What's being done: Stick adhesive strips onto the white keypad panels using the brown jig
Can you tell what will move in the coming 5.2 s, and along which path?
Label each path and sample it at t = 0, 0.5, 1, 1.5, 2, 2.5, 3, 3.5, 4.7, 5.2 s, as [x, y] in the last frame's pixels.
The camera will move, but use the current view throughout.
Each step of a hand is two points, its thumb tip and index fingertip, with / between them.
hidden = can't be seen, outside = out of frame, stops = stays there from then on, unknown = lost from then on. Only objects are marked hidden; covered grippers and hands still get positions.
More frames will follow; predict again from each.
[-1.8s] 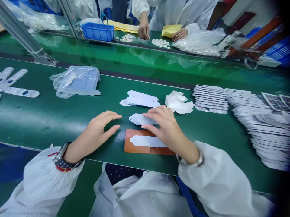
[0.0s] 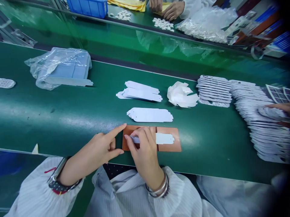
white backing paper strip: [159, 139] [159, 139] [163, 138] outside [178, 93] hidden hidden hidden hidden hidden
white keypad panel: [214, 103] [214, 103] [214, 103] [214, 103] [214, 103] [211, 100] [210, 126] [157, 177] [153, 138] [153, 138]
left hand: [122, 148]/[124, 124] [121, 149]/[125, 125] [122, 149]/[126, 125] [121, 148]/[123, 125] [120, 147]/[124, 126] [122, 148]/[123, 126] [122, 145]/[122, 128] [148, 172]/[151, 164] [133, 141]/[134, 133] [132, 140]/[133, 134]
right hand: [131, 135]/[131, 140] [132, 135]/[130, 142] [176, 135]/[175, 142] [225, 99]/[217, 105] [173, 97]/[173, 102] [215, 105]/[210, 99] [202, 122]/[206, 111] [162, 183]/[155, 173] [168, 143]/[165, 133] [172, 140]/[166, 135]

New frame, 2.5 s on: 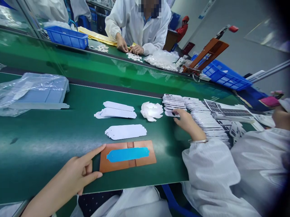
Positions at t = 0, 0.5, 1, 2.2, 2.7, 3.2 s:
white keypad panel: [173, 114] [175, 135] [133, 195] [130, 154] stops
left hand: [100, 171]/[102, 146] [99, 167]/[101, 148] [124, 192]/[129, 182] [111, 160]/[113, 152] [110, 160]/[112, 153] [111, 158]/[116, 152]
right hand: [176, 117]/[173, 113] [170, 132]/[172, 123] [137, 200]/[131, 191] [143, 156]/[141, 147] [146, 153]/[142, 149] [141, 150]/[138, 149]

